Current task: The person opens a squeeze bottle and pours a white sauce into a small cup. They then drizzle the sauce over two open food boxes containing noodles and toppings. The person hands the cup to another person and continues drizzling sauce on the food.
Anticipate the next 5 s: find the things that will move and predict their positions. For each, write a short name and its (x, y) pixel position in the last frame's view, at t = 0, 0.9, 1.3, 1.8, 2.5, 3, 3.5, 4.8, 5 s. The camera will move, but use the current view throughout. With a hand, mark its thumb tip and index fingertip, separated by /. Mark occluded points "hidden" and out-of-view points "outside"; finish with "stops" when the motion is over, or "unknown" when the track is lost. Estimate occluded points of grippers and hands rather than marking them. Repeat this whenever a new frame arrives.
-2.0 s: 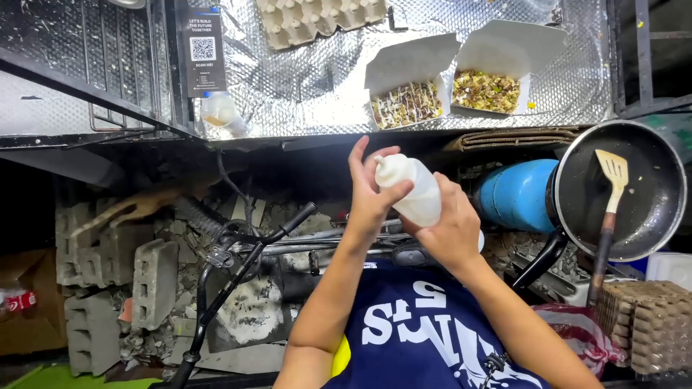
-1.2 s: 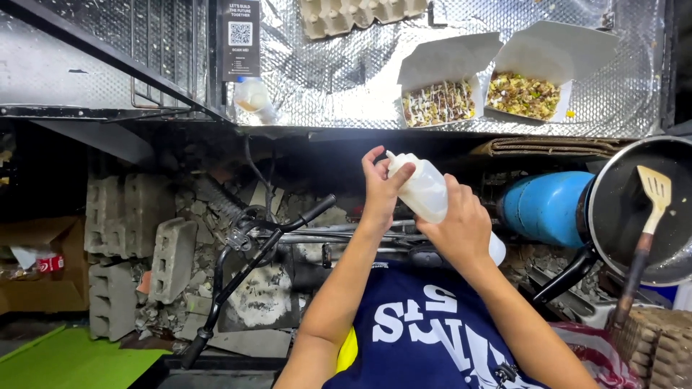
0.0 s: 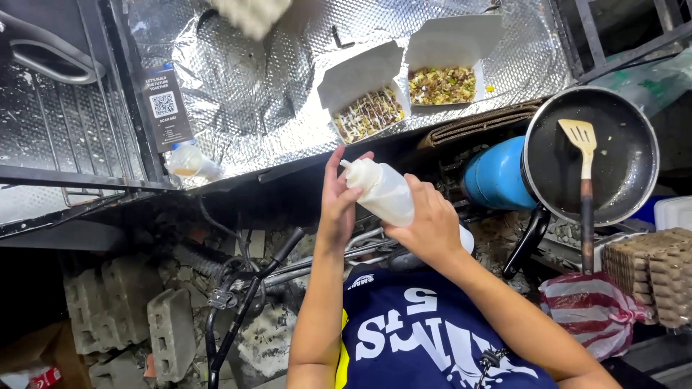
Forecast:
white plastic squeeze bottle: (398, 201) (413, 188) (419, 187) (420, 180) (461, 161) (501, 86) (522, 46) outside outside
white nozzle bottle cap: (358, 173) (370, 161) (379, 158) (366, 150) (397, 124) (390, 135) (426, 129) (450, 118) (454, 124)
left hand: (365, 187)/(342, 146) (381, 176)/(347, 140) (385, 173)/(355, 141) (378, 153)/(345, 142) (370, 114)/(400, 120) (371, 128)/(386, 131) (410, 130)/(418, 131) (432, 107)/(451, 119) (438, 112)/(456, 122)
right hand: (384, 221)/(407, 176) (396, 214)/(422, 167) (402, 210)/(430, 165) (398, 204)/(433, 161) (426, 190)/(478, 146) unknown

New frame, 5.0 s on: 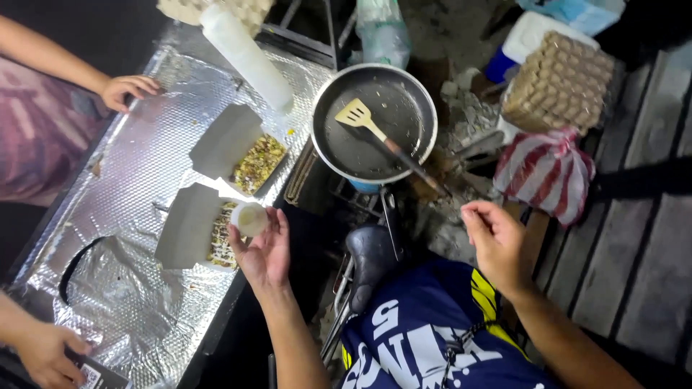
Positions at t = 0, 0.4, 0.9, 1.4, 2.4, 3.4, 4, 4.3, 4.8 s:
white plastic squeeze bottle: (249, 59) (249, 59) (249, 59) (209, 59) outside stops
white nozzle bottle cap: (250, 219) (257, 222) (264, 237) (272, 255) (253, 230) (112, 184) hidden hidden hidden
left hand: (229, 226)/(255, 211) (240, 231)/(264, 216) (248, 248)/(268, 229) (271, 271)/(275, 258) (242, 239)/(253, 217) (163, 259)/(207, 210) (259, 303)/(271, 288) (255, 307)/(266, 293) (272, 308)/(282, 298)
right hand: (469, 211)/(464, 210) (414, 198)/(409, 196) (303, 77)/(305, 76) (253, 84)/(252, 53) (268, 141)/(241, 119) (377, 204)/(363, 175) (364, 229)/(353, 205) (354, 238)/(342, 213) (350, 246)/(339, 223)

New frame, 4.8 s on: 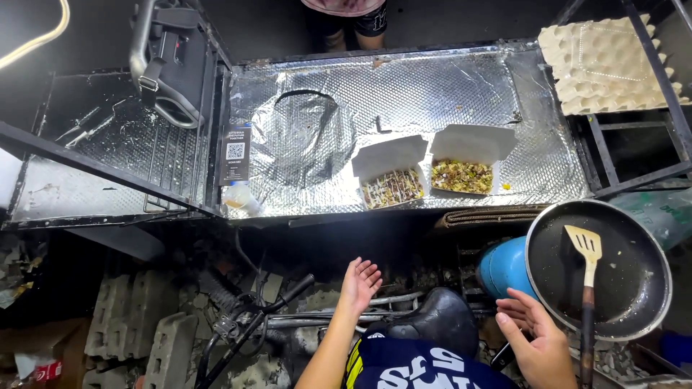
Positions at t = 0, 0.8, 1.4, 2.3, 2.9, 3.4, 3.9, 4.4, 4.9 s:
white nozzle bottle cap: (441, 102) (441, 102) (441, 102) (441, 102) (441, 102) (441, 102) (441, 102) (441, 102) (383, 50)
left hand: (359, 259)/(369, 262) (286, 271)/(280, 269) (247, 301)/(239, 303) (244, 299)/(239, 303) (245, 300)/(240, 304) (245, 301)/(240, 304) (247, 302)/(241, 305) (253, 304)/(245, 306) (253, 304)/(244, 306)
right hand: (501, 315)/(507, 291) (443, 159)/(447, 135) (364, 103)/(370, 77) (339, 127)/(345, 105) (333, 129)/(341, 108) (335, 136)/(341, 118) (345, 76)/(354, 66) (368, 32)/(379, 0) (411, 53)/(400, 38)

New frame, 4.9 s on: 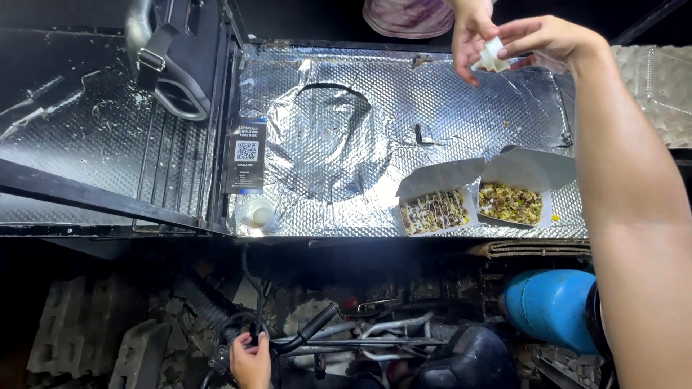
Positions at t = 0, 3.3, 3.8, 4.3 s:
white nozzle bottle cap: (491, 55) outside outside outside
left hand: (261, 335)/(249, 336) outside outside outside

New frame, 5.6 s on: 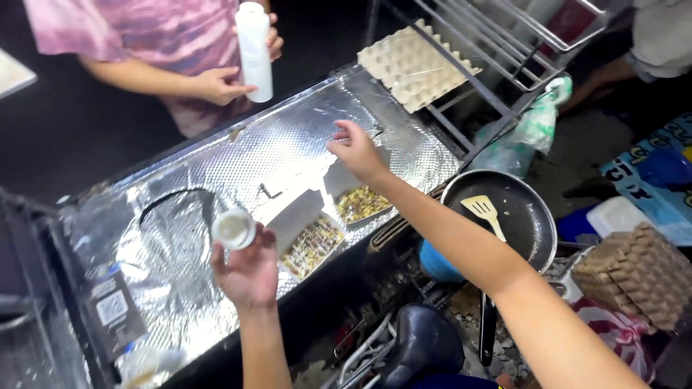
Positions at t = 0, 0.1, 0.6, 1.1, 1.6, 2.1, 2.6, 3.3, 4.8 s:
white plastic squeeze bottle: (255, 54) (255, 54) (255, 54) (265, 80) (205, 194) (339, 309) (514, 361) (558, 300) (587, 256)
white nozzle bottle cap: (232, 229) (225, 225) (219, 219) (192, 239) (241, 207) (316, 234) (367, 246) (467, 276) (462, 255)
left hand: (217, 241)/(228, 216) (209, 237)/(222, 212) (200, 231)/(212, 208) (174, 252)/(184, 231) (239, 216)/(234, 212) (316, 242)/(293, 239) (380, 265)/(336, 235) (482, 318)/(457, 251) (474, 283)/(452, 234)
right hand: (326, 147)/(337, 122) (312, 135)/(328, 110) (289, 93)/(319, 78) (280, 98)/(312, 80) (340, 185)/(323, 135) (409, 205)/(390, 167) (485, 251)/(456, 186) (597, 291)/(544, 245) (610, 277)/(566, 226)

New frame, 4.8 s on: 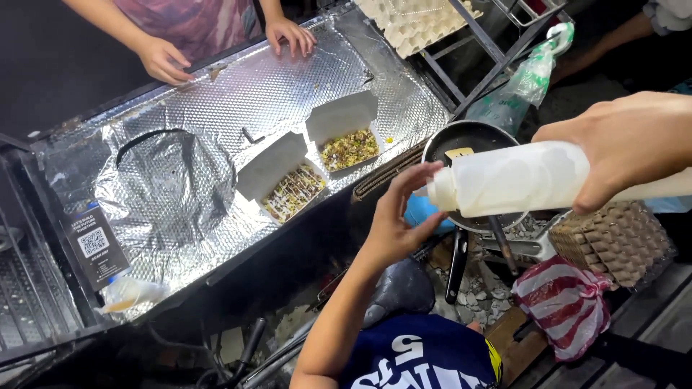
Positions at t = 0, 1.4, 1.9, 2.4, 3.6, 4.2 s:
white plastic squeeze bottle: (557, 176) (559, 111) (572, 52) (557, 23) (558, 19) (566, 17)
white nozzle bottle cap: (439, 189) (416, 161) hidden hidden hidden hidden
left hand: (447, 213)/(430, 164) (421, 167)/(401, 154) (440, 136)/(435, 130) (456, 123)/(457, 117) (466, 95)/(476, 109) (486, 86)/(503, 106)
right hand: (579, 211)/(546, 165) (663, 179)/(642, 168) (653, 359)/(633, 307) (610, 155)/outside (481, 99)/(551, 43) (493, 83)/(547, 48)

